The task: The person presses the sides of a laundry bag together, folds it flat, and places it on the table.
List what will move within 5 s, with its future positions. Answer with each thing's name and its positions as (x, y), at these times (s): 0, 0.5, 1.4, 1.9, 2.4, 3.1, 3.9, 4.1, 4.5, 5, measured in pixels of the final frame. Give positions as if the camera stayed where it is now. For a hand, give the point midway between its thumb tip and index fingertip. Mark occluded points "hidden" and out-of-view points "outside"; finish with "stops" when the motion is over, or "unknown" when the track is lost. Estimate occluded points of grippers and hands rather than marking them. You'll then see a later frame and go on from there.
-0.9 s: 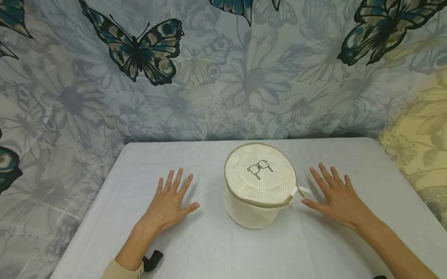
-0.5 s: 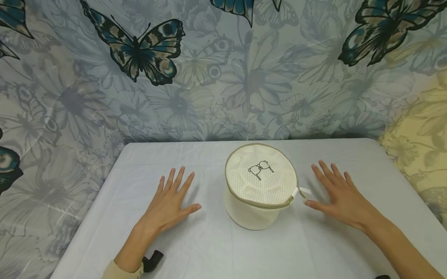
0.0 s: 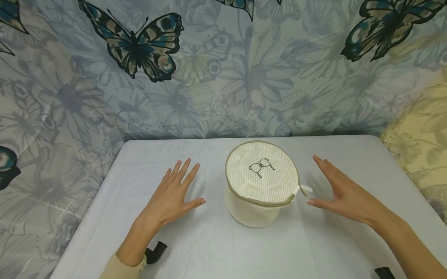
round white mesh laundry bag: (261, 181) (261, 181) (261, 181) (259, 181) (256, 181) (255, 184) (253, 186) (253, 186) (253, 189) (253, 190)
left hand: (207, 183) (214, 179) (226, 174) (234, 173) (234, 173) (237, 178) (235, 179) (235, 180) (239, 181) (240, 183)
right hand: (319, 179) (316, 178) (300, 177) (296, 177) (288, 177) (287, 181) (284, 182) (284, 183) (284, 186) (283, 188)

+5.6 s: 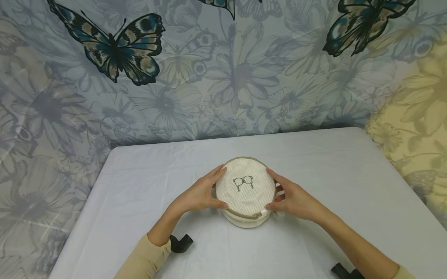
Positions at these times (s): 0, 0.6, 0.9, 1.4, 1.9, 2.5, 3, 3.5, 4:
right hand: (273, 188) (274, 191) (274, 193) (273, 193) (272, 194) (267, 198) unknown

